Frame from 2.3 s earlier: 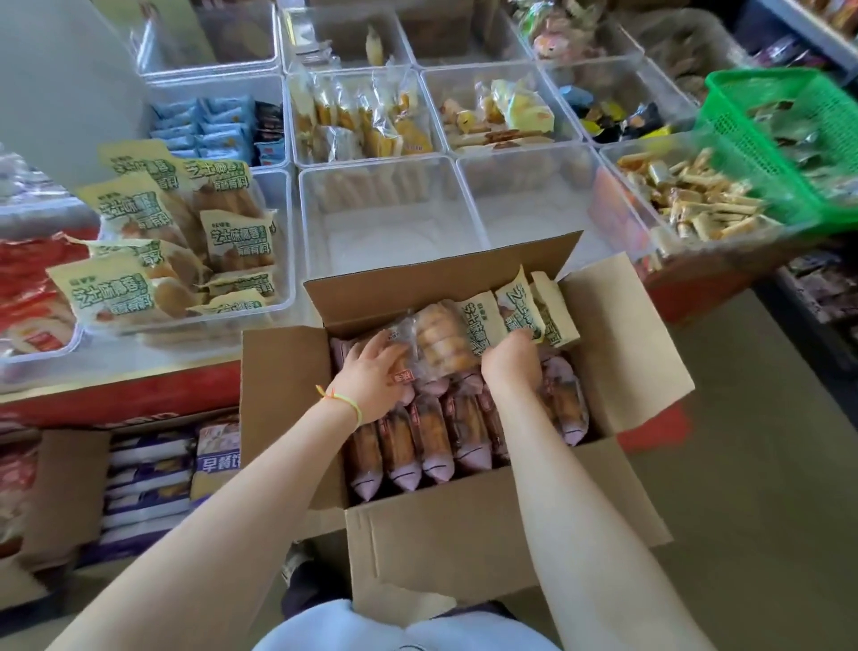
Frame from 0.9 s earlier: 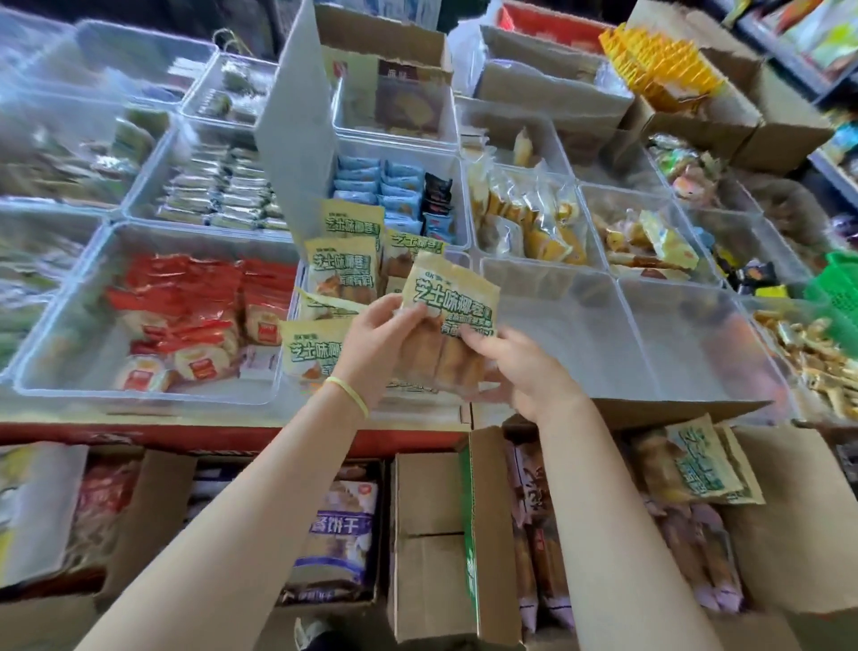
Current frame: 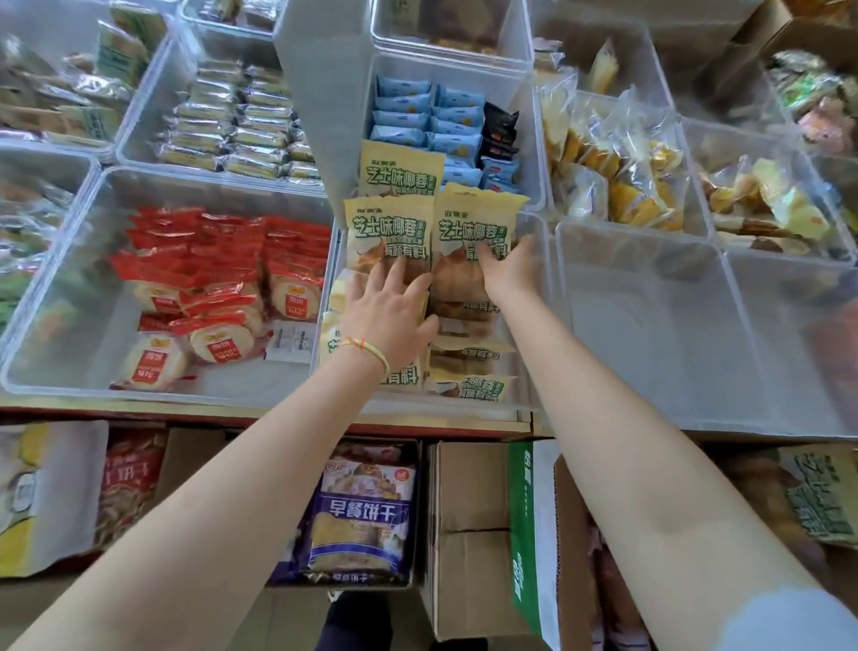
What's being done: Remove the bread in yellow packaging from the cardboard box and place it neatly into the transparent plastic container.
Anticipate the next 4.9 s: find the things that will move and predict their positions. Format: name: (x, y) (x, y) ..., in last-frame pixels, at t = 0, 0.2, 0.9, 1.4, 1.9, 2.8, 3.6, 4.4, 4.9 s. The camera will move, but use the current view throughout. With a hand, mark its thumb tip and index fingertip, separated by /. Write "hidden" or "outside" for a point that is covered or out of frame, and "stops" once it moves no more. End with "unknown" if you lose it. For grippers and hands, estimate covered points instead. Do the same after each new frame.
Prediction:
yellow bread packet: (798, 494) (798, 494) (798, 494) (798, 494) (794, 499) (853, 445) (469, 303) stops
yellow bread packet: (849, 505) (849, 505) (849, 505) (849, 505) (849, 505) (849, 505) (849, 505) (849, 505) (783, 501)
left hand: (435, 310)/(428, 268) (437, 310)/(429, 267) (452, 311)/(445, 286) (712, 500)/(705, 504) (777, 575)/(797, 595) outside/(809, 424) (437, 360)/(422, 319) (748, 501)/(758, 505) (729, 564)/(757, 582)
right hand: (479, 239)/(509, 240) (450, 278)/(497, 240) (472, 297)/(487, 241) (791, 517)/(787, 488) (851, 534)/(841, 520) outside (491, 292)/(493, 285) (807, 512)/(800, 497) (759, 528)/(752, 537)

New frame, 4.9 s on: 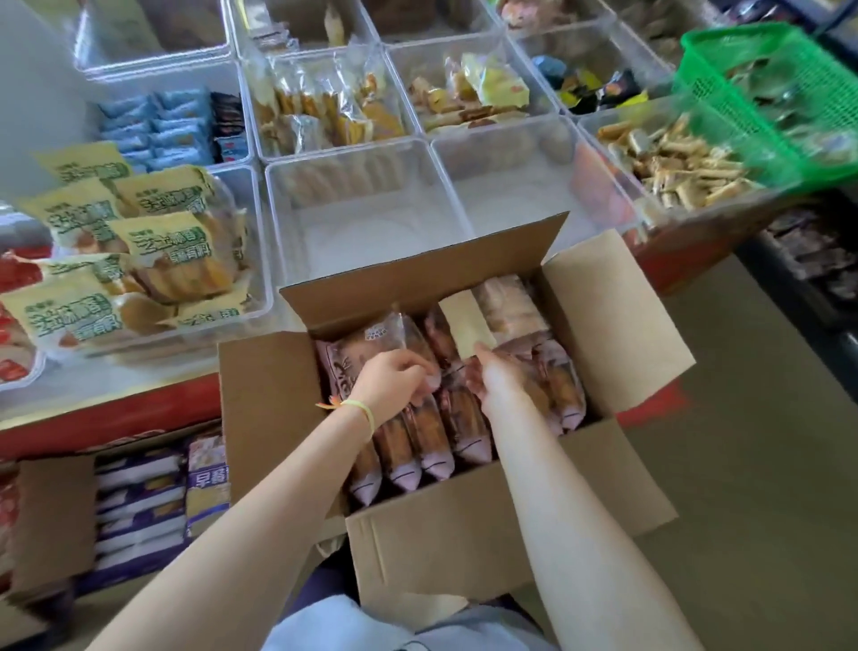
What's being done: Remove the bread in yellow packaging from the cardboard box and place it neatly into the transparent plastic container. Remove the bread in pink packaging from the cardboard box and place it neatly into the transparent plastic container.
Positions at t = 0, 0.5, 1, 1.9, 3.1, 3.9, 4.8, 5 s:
yellow bread packet: (491, 317) (463, 320) (341, 320) (171, 297) stops
pink bread packet: (375, 352) (375, 352) hidden hidden (364, 361) (392, 317) (331, 198) (321, 197)
left hand: (412, 373)/(433, 378) (451, 329)/(464, 285) (327, 264)/(336, 288) (128, 328)/(119, 291) (330, 429)/(320, 408) (392, 321)/(375, 323) (292, 256)/(281, 220) (301, 248)/(278, 208)
right hand: (473, 345)/(472, 354) (503, 313)/(511, 318) (364, 274)/(361, 273) (170, 293)/(188, 273) (374, 371)/(400, 358) (396, 307)/(391, 290) (354, 216)/(350, 197) (335, 203)/(336, 173)

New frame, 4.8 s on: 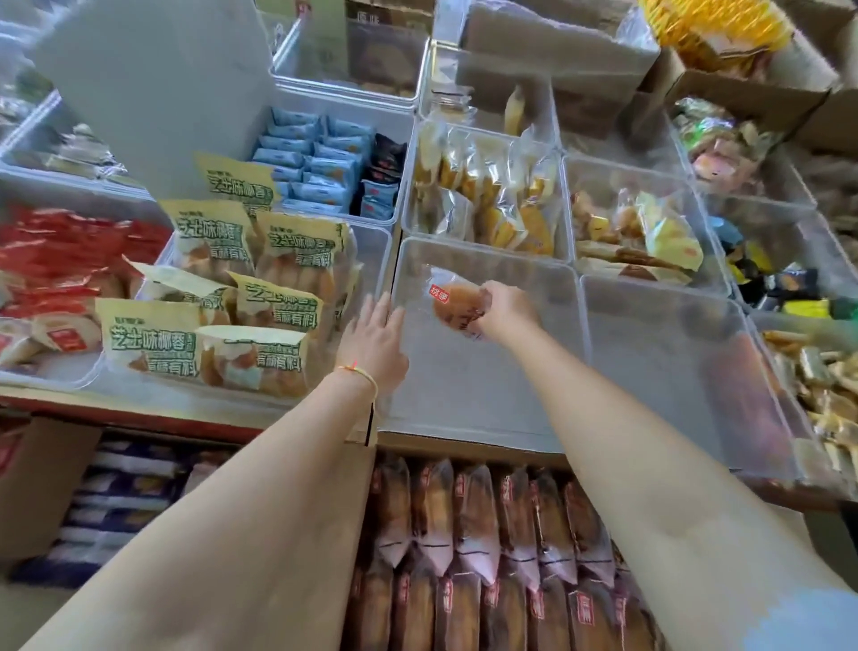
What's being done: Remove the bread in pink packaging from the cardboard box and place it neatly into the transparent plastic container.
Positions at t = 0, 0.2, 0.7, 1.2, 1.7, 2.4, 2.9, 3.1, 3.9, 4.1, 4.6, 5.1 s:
pink bread packet: (457, 301) (443, 288) stops
pink bread packet: (391, 507) (391, 507) (391, 507) (391, 507) (391, 507) (407, 506) (462, 431) (467, 333) (508, 306) (512, 300) (510, 301) (526, 301)
left hand: (393, 349)/(397, 303) (404, 341)/(399, 289) (410, 340)/(398, 287) (370, 352)/(383, 335) (361, 548)/(362, 473) (375, 515)/(369, 479) (439, 494)/(417, 424) (453, 391)/(424, 319) (446, 333)/(449, 329) (448, 335)/(460, 309) (455, 330)/(464, 300) (427, 408)/(408, 454)
right hand: (474, 331)/(477, 308) (456, 303)/(469, 269) (456, 278)/(472, 288) (457, 316)/(450, 327) (405, 562)/(410, 573) (423, 565)/(430, 590) (542, 448)/(537, 424) (490, 390)/(506, 315) (518, 313)/(536, 297) (532, 303)/(536, 284) (532, 308)/(524, 280) (452, 475)/(456, 494)

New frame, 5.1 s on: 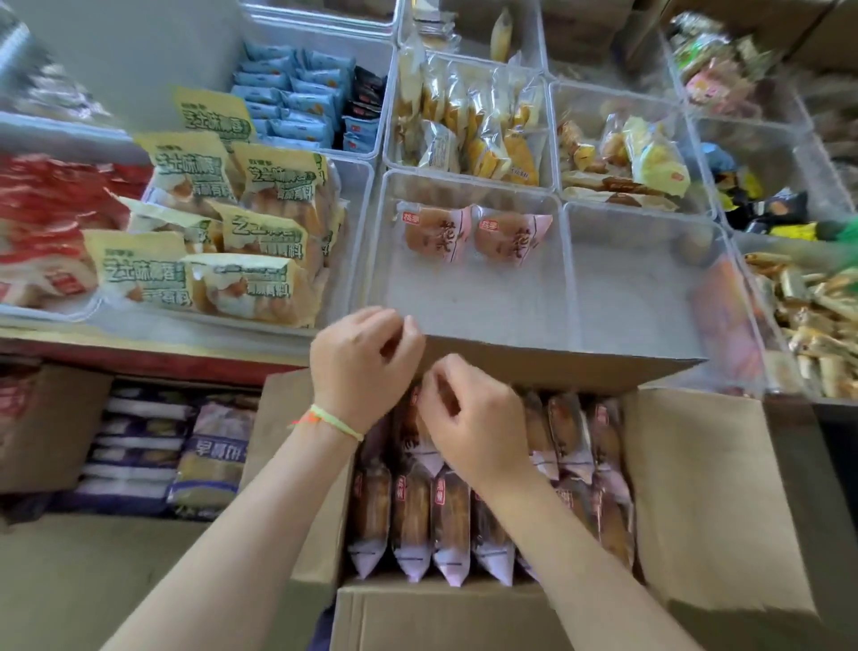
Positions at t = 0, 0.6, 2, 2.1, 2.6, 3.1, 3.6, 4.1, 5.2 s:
pink bread packet: (416, 432) (418, 426) (437, 266) (435, 230) (432, 253) (428, 258) (430, 249) stops
pink bread packet: (461, 428) (461, 428) (461, 428) (461, 428) (461, 428) (461, 428) (461, 428) (447, 423) (447, 238)
left hand: (404, 313)/(387, 353) (382, 431)/(357, 461) (440, 289)/(416, 227) (435, 254)/(416, 193) (394, 287)/(382, 233) (390, 290)/(382, 237) (377, 339)/(359, 379) (409, 426)/(403, 441) (373, 290)/(368, 262)
right hand: (428, 371)/(434, 390) (440, 471)/(432, 471) (453, 297)/(460, 262) (450, 261)/(458, 234) (436, 264)/(450, 252) (445, 252)/(461, 258) (416, 377)/(418, 417) (464, 459)/(462, 472) (459, 245)/(473, 217)

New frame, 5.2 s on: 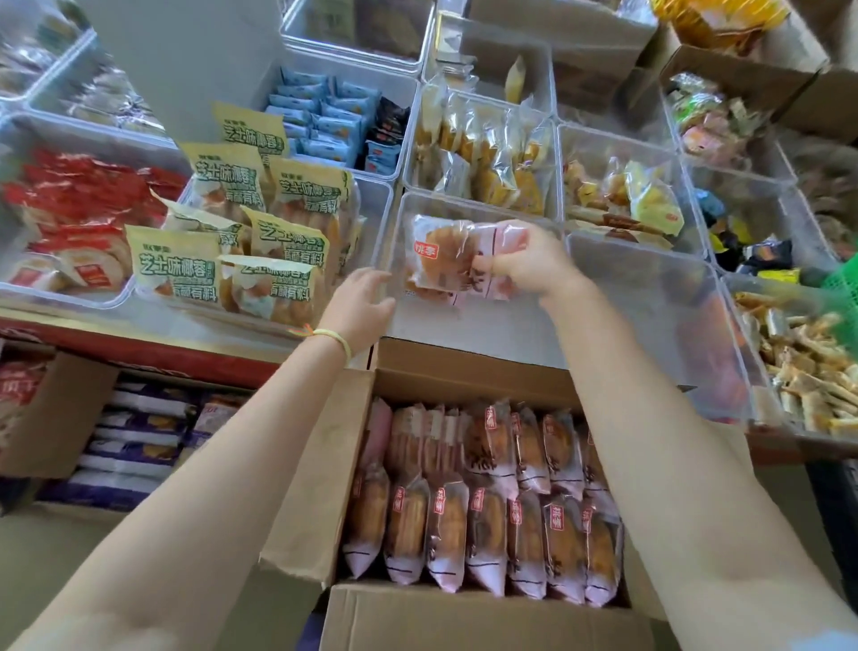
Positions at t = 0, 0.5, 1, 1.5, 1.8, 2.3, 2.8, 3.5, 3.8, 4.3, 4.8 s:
pink bread packet: (459, 256) (435, 308) stops
pink bread packet: (495, 443) (495, 443) (495, 443) (492, 436) (475, 437) (515, 410) (529, 249) (496, 286) (502, 283) (511, 283) (511, 283)
pink bread packet: (448, 533) (448, 533) (448, 533) (448, 533) (448, 533) (448, 533) (448, 533) (448, 533) (448, 533) (448, 533) (464, 519)
left hand: (388, 299)/(385, 273) (381, 320)/(388, 271) (359, 334)/(366, 313) (387, 445)/(393, 445) (400, 453)/(405, 451) (515, 437)/(505, 382) (476, 278)/(464, 290) unknown
right hand: (471, 263)/(485, 239) (448, 307)/(454, 303) (449, 302)/(446, 320) (480, 472)/(516, 454) (500, 460)/(497, 463) (537, 484)/(538, 401) (527, 271)/(555, 243) (506, 290)/(509, 255) (496, 265)/(501, 264) (458, 467)/(470, 472) (477, 478)/(464, 480)

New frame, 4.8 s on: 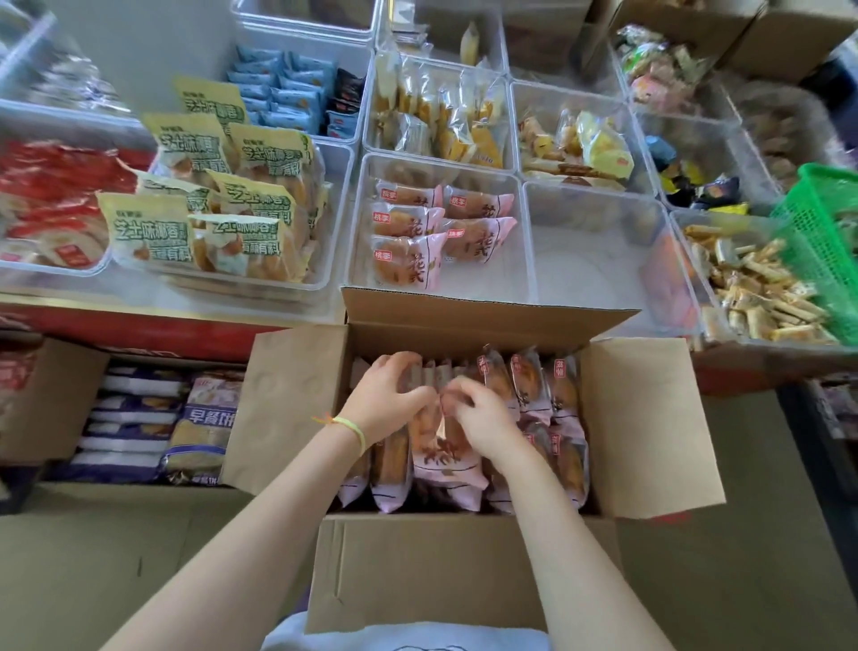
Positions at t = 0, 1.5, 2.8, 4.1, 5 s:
pink bread packet: (442, 443) (473, 261) stops
pink bread packet: (391, 470) (391, 470) (401, 449) (405, 263) (377, 262)
left hand: (434, 388)/(423, 361) (416, 280)/(400, 291) (355, 437)/(356, 402) (338, 299)/(369, 272) (342, 341)/(330, 326)
right hand: (448, 399)/(436, 402) (487, 258)/(472, 229) (382, 463)/(428, 434) (422, 272)/(426, 251) (373, 289)/(374, 318)

